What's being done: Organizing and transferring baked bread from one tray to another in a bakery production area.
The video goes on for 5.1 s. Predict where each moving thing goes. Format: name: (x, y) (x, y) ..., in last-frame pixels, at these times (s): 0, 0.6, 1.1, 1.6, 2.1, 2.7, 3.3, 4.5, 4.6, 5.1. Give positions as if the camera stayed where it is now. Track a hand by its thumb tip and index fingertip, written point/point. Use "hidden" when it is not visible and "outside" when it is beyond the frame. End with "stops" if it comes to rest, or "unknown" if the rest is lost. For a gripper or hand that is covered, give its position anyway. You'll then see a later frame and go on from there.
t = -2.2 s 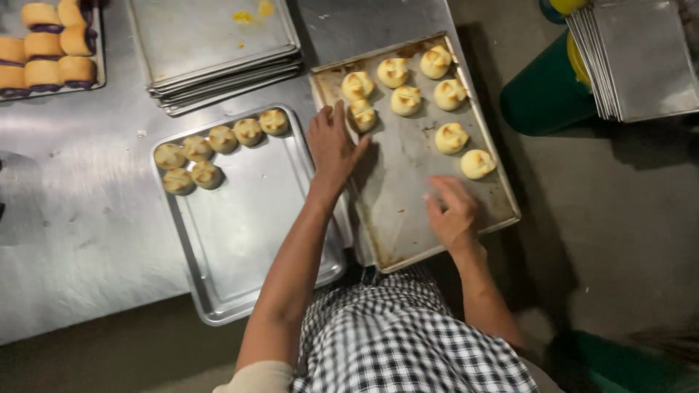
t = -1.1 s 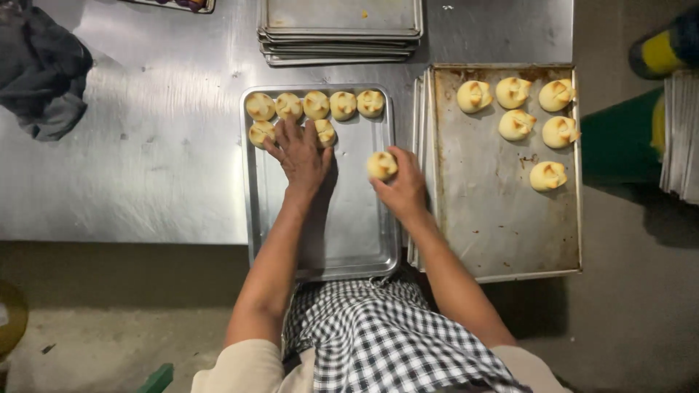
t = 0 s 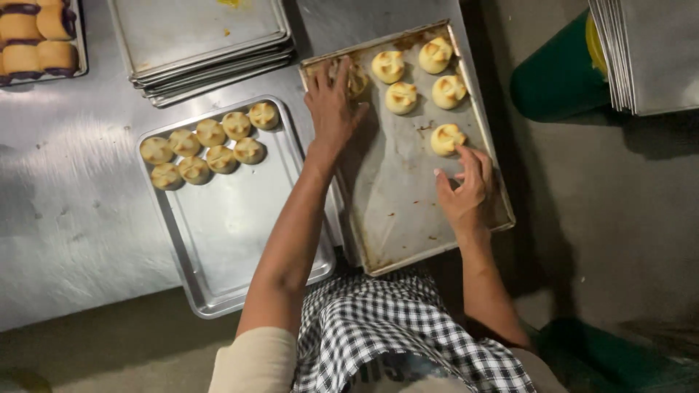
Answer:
golden bun: (353, 80) (252, 237) (184, 244) (177, 211) stops
golden bun: (447, 139) (443, 144) (272, 149) (279, 148) stops
golden bun: (401, 97) (401, 97) (401, 97) (401, 97) (401, 97) (421, 104) (207, 205) (211, 201) stops
golden bun: (448, 92) (448, 92) (448, 92) (448, 92) (448, 92) (457, 95) (466, 95) (238, 191) stops
golden bun: (389, 67) (389, 67) (389, 67) (389, 67) (389, 67) (389, 67) (389, 67) (389, 67) (389, 67) (412, 58)
left hand: (363, 105)/(346, 59) (266, 243)/(241, 227) (186, 256)/(146, 244) (176, 229)/(138, 211) (256, 198)/(231, 184) (423, 119)/(428, 94) (221, 219)/(192, 201) (227, 208)/(193, 191) (273, 180)/(247, 159) (422, 72)/(420, 51)
right hand: (437, 172)/(455, 144) (425, 155)/(447, 130) (258, 167)/(257, 138) (301, 238)/(301, 221) (413, 222)/(416, 211) (453, 119)/(477, 77) (449, 110)/(472, 92) (303, 205)/(300, 188) (358, 185)/(357, 169) (460, 108)/(479, 66)

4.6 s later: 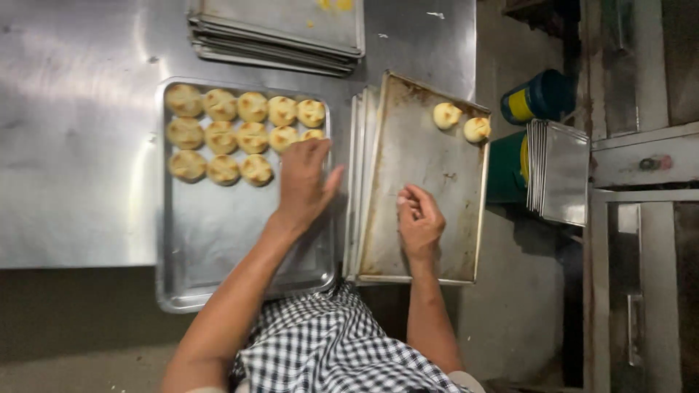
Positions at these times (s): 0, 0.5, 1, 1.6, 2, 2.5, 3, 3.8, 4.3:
golden bun: (446, 115) (457, 111) (316, 177) (288, 171) stops
golden bun: (476, 130) (476, 130) (475, 129) (469, 132) (455, 140) (315, 172) (312, 170) (318, 169) (318, 169)
stained baking tray: (426, 183) (426, 183) (426, 183) (426, 183) (426, 183) (426, 183) (426, 183) (426, 191) (437, 205)
left hand: (339, 170)/(330, 141) (463, 124)/(470, 109) (336, 195)/(327, 164) (289, 182)/(284, 159) (289, 190)/(275, 160) (269, 201)/(242, 149) (245, 191)/(189, 138) (360, 282)/(350, 266) (385, 296)/(374, 258)
right hand: (400, 199)/(404, 185) (477, 163)/(502, 137) (468, 136)/(482, 119) (459, 138)/(476, 122) (437, 147)/(458, 130) (308, 191)/(322, 164) (272, 188)/(323, 158) (462, 264)/(486, 261) (486, 287)/(476, 274)

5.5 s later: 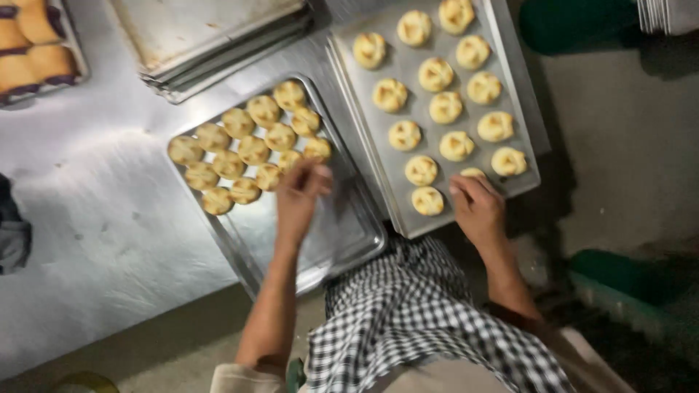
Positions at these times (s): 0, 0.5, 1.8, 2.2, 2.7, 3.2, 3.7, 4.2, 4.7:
golden bun: (427, 201) (435, 206) (226, 226) stops
golden bun: (472, 177) (476, 194) (250, 217) (258, 214) stops
golden bun: (421, 169) (421, 169) (421, 169) (421, 169) (426, 170) (388, 186) (285, 199) stops
golden bun: (508, 162) (508, 162) (508, 162) (508, 162) (514, 164) (511, 165) (394, 195) (308, 186) (308, 189)
left hand: (320, 171)/(316, 158) (439, 227)/(435, 196) (234, 243)/(194, 235) (233, 249)/(189, 241) (439, 204)/(420, 173) (412, 205)/(401, 184) (296, 219)/(272, 207) (288, 228)/(262, 214) (363, 204)/(347, 181)
right hand: (456, 188)/(457, 180) (478, 218)/(471, 188) (245, 240)/(240, 214) (280, 245)/(267, 224) (513, 187)/(533, 166) (508, 180)/(529, 158) (388, 220)/(396, 188) (299, 210)/(299, 185) (407, 207)/(407, 193)

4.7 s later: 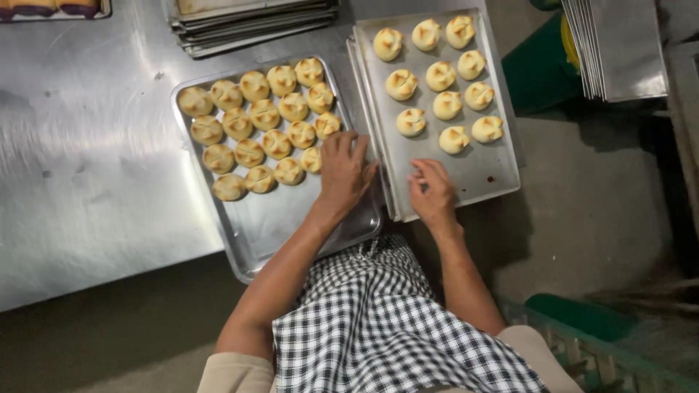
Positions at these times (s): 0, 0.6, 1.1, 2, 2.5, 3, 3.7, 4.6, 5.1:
golden bun: (411, 121) (420, 141) (248, 227) (241, 212) (237, 218) stops
golden bun: (453, 139) (453, 134) (456, 128) (340, 149) stops
golden bun: (447, 105) (447, 105) (447, 105) (447, 105) (447, 105) (457, 124) (269, 206) (266, 212) (266, 212)
golden bun: (487, 129) (487, 129) (487, 129) (487, 129) (487, 129) (483, 132) (343, 187) (294, 203) (294, 203)
golden bun: (401, 84) (401, 84) (401, 84) (401, 84) (401, 84) (401, 84) (401, 84) (401, 84) (407, 105)
left hand: (374, 163)/(365, 135) (429, 158)/(435, 132) (266, 235)/(234, 220) (254, 227)/(213, 207) (433, 160)/(421, 127) (464, 138)/(473, 110) (275, 220)/(258, 204) (378, 150)/(371, 122) (416, 120)/(420, 96)
right hand: (410, 177)/(413, 160) (457, 153)/(472, 120) (444, 136)/(466, 119) (334, 166)/(343, 139) (496, 146)/(520, 126) (483, 138)/(503, 112) (338, 201)/(342, 175) (392, 180)/(392, 171) (452, 107)/(460, 73)

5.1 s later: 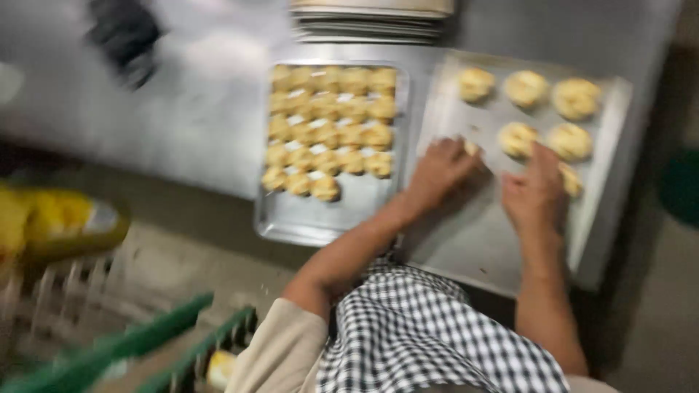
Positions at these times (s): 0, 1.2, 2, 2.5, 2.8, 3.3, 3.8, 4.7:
golden bun: (467, 153) (349, 193) stops
golden bun: (518, 140) (373, 196) stops
golden bun: (568, 180) (568, 180) (568, 180) (532, 205) (325, 225) (268, 200) (273, 208) (272, 205)
golden bun: (569, 142) (569, 142) (569, 142) (569, 142) (561, 146) (572, 158) (297, 228) (290, 211)
left hand: (462, 172)/(476, 150) (339, 209)/(340, 187) (505, 217)/(515, 186) (519, 225)/(537, 201) (335, 239)/(317, 215) (266, 217)/(247, 190) (267, 225)/(251, 197) (262, 222)/(249, 197)
right hand: (507, 177)/(532, 145) (362, 210)/(373, 188) (474, 248)/(479, 239) (569, 174)/(601, 156) (544, 159)/(571, 134) (555, 161)/(587, 146) (293, 236)/(296, 218) (280, 224)/(285, 207)

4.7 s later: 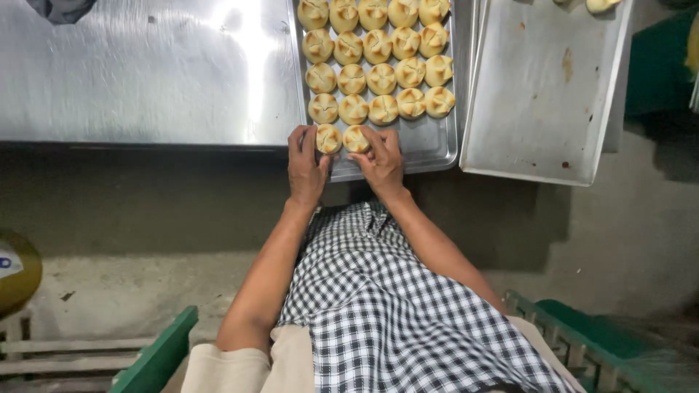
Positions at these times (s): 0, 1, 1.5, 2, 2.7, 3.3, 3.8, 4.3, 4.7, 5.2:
golden bun: outside outside (554, 4) (411, 135) (395, 142) hidden hidden hidden (390, 144) (390, 144)
golden bun: outside outside outside outside (418, 141) stops
golden bun: (602, 4) (602, 4) (602, 4) (602, 4) (602, 4) (602, 4) outside (604, 0) outside outside
left hand: (327, 159)/(314, 127) (505, 36)/outside (553, 23)/outside (427, 151)/(418, 118) (401, 160)/(404, 128) (432, 156)/(438, 132) (431, 148)/(437, 110) (433, 150)/(439, 113) (459, 163)/(458, 137) (497, 172)/(500, 152)
right hand: (350, 156)/(363, 128) (560, 96)/(566, 87) (586, 31)/outside outside (412, 158)/(431, 125) (565, 82)/(586, 58) (595, 8)/outside (581, 27)/outside (578, 17)/outside outside

